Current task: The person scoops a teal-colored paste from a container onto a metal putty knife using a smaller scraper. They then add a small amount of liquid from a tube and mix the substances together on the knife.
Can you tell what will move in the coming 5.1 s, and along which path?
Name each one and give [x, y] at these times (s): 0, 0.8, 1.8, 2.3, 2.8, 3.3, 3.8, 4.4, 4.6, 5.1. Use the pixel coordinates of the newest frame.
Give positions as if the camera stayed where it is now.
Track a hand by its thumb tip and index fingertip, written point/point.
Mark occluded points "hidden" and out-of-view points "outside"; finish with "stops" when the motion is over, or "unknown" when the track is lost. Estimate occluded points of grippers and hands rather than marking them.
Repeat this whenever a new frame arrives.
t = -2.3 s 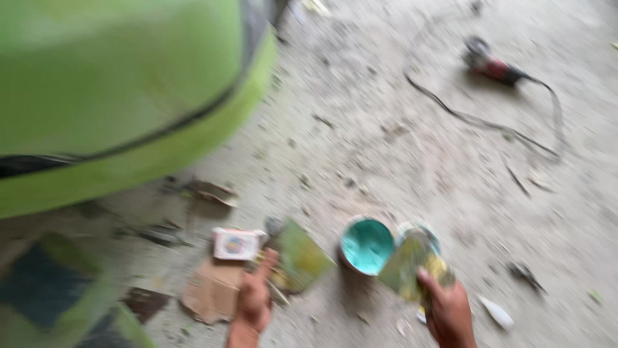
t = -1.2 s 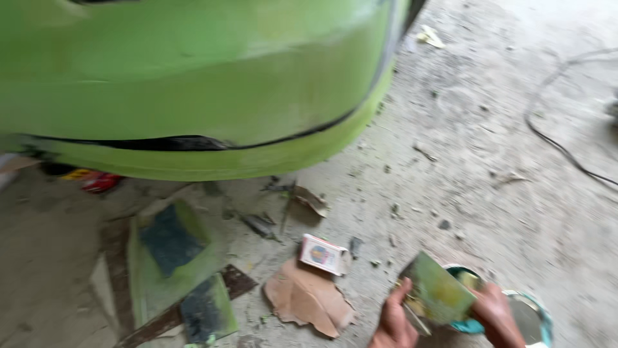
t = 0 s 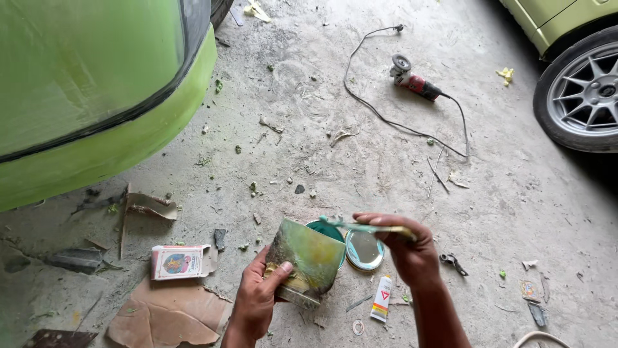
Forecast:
wide metal putty knife: [304, 262] [300, 270] [260, 259] [266, 264] [265, 265] [266, 270] [233, 263] [297, 275] [285, 272] [296, 277]
smaller metal scraper with yellow grip: [372, 228] [332, 240] [338, 221] [342, 233] [339, 243] [333, 257] [339, 248] [367, 277] [362, 271] [352, 274]
left hand: [288, 263]/[287, 243] [287, 268]/[287, 243] [246, 265]/[240, 242] [255, 268]/[253, 252] [253, 269]/[248, 249] [252, 272]/[246, 251] [218, 267]/[213, 246] [283, 273]/[286, 257] [270, 273]/[273, 255] [284, 282]/[285, 264]
right hand: [379, 234]/[373, 225] [345, 244]/[335, 251] [355, 228]/[340, 213] [357, 242]/[350, 223] [350, 249]/[344, 236] [337, 262]/[318, 251] [348, 250]/[346, 239] [342, 264]/[322, 253] [344, 261]/[320, 250] [328, 258]/[311, 250]

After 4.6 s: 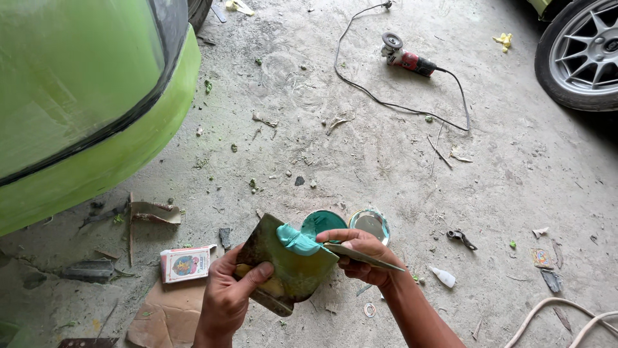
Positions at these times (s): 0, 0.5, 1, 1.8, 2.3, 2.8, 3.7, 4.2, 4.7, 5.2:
wide metal putty knife: [285, 265] [296, 269] [304, 271] [278, 261] [274, 262] [274, 261] [283, 264] [297, 273] [286, 269] [293, 267]
smaller metal scraper with yellow grip: [363, 256] [353, 260] [334, 248] [359, 217] [356, 237] [367, 222] [360, 234] [360, 230] [367, 227] [369, 250]
left hand: [270, 267]/[271, 249] [284, 274]/[284, 257] [290, 277]/[288, 254] [264, 265]/[262, 246] [261, 265]/[256, 242] [261, 266]/[257, 244] [268, 267]/[260, 241] [279, 273]/[280, 245] [268, 271]/[265, 244] [277, 270]/[268, 245]
right hand: [344, 249]/[320, 239] [327, 247]/[310, 241] [323, 241]/[311, 232] [363, 227]/[361, 211] [357, 247]/[359, 243] [371, 232]/[372, 227] [358, 244]/[357, 225] [364, 238]/[354, 224] [372, 238]/[372, 225] [362, 259]/[365, 241]

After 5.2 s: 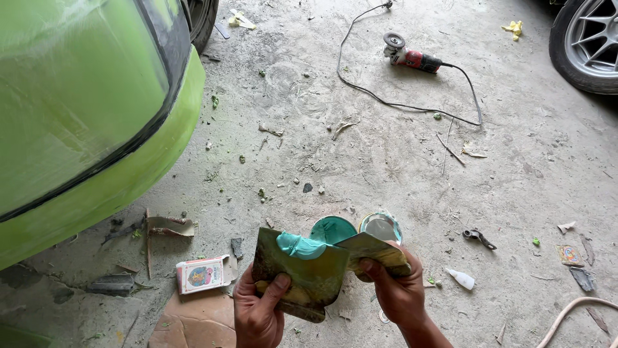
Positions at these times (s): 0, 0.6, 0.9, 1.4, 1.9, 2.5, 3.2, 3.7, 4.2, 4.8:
wide metal putty knife: [298, 274] [294, 274] [297, 278] [280, 272] [268, 259] [318, 268] [312, 275] [298, 272] stops
smaller metal scraper with yellow grip: [373, 254] [371, 248] [366, 265] [370, 240] [369, 250] [400, 274] [383, 276] [358, 253] [368, 253] [356, 253]
left hand: [283, 277]/[274, 253] [278, 279]/[270, 256] [280, 282]/[271, 259] [265, 276]/[259, 254] [249, 262]/[248, 240] [306, 268]/[310, 252] [299, 278]/[304, 261] [283, 277]/[281, 254] [273, 271]/[272, 247] [276, 277]/[274, 254]
right hand: [367, 264]/[369, 245] [372, 259]/[379, 241] [356, 269]/[353, 263] [375, 249]/[374, 233] [371, 254]/[384, 228] [372, 260]/[356, 255] [352, 268]/[336, 270] [360, 235]/[360, 221] [370, 255]/[369, 244] [371, 250]/[360, 249]

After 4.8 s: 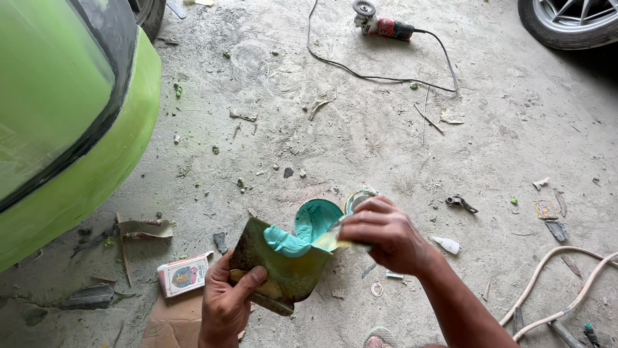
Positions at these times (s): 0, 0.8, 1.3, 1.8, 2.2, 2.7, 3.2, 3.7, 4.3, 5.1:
wide metal putty knife: [278, 264] [284, 246] [297, 254] [293, 249] [284, 257] [289, 265] [276, 259] [304, 254] [231, 244] [230, 247]
smaller metal scraper with yellow grip: [338, 238] [334, 217] [325, 227] [363, 200] [318, 235] [335, 217] [348, 227] [377, 209] [358, 194] [310, 236]
left hand: [259, 271]/[255, 248] [280, 258]/[254, 238] [304, 264]/[286, 234] [286, 258]/[280, 238] [283, 262]/[275, 239] [278, 275]/[258, 250] [262, 267]/[247, 243] [294, 265]/[290, 231] [219, 261]/[210, 240] [221, 259]/[209, 236]
right hand: [354, 233]/[342, 233] [339, 212]/[354, 195] [325, 218]/[337, 199] [369, 209]/[369, 197] [335, 240]/[329, 249] [350, 216]/[333, 218] [345, 233]/[327, 227] [365, 208]/[340, 189] [362, 202]/[370, 191] [314, 238]/[307, 240]

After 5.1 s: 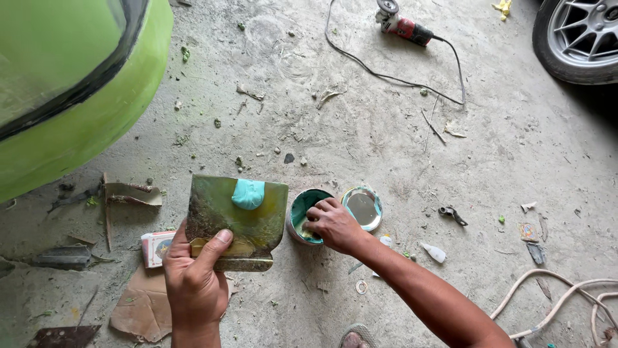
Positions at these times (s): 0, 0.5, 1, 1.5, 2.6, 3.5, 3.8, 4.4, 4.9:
wide metal putty knife: [236, 222] [251, 226] [296, 242] [272, 234] [264, 229] [247, 231] [248, 227] [263, 230] [288, 245]
smaller metal scraper with yellow grip: [309, 224] [358, 192] [340, 211] [333, 199] [369, 186] [327, 211] [314, 225] [368, 183] [332, 208]
left hand: [225, 233]/[214, 207] [239, 235]/[235, 209] [286, 245]/[286, 220] [257, 250]/[250, 221] [251, 240]/[249, 213] [235, 247]/[219, 215] [234, 242]/[227, 213] [250, 241]/[248, 216] [275, 252]/[269, 226]
right hand: [312, 227]/[305, 228] [364, 195]/[348, 188] [359, 218]/[346, 220] [339, 200]/[328, 197] [373, 190]/[361, 183] [332, 210]/[323, 208] [315, 227]/[310, 224] [372, 182]/[361, 180] [345, 227]/[333, 214]

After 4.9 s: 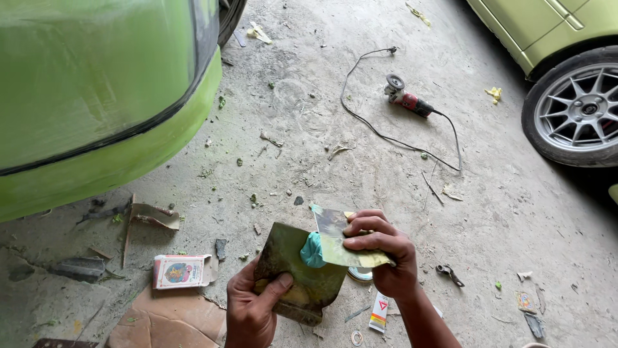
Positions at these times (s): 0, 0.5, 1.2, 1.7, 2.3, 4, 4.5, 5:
wide metal putty knife: [299, 273] [284, 266] [285, 269] [276, 264] [288, 264] hidden hidden [289, 277]
smaller metal scraper with yellow grip: [346, 239] [357, 233] [353, 253] [352, 247] [396, 223] [345, 270] [341, 289] [339, 290]
left hand: [288, 277]/[284, 253] [272, 273]/[270, 251] [269, 275]/[261, 253] [263, 271]/[258, 249] [272, 268]/[270, 244] unknown
right hand: [356, 255]/[346, 244] [365, 242]/[361, 229] [351, 253]/[336, 247] [353, 254]/[341, 241] [408, 232]/[406, 215] [363, 287]/[359, 280] [355, 310]/[351, 300] [368, 304]/[370, 305]

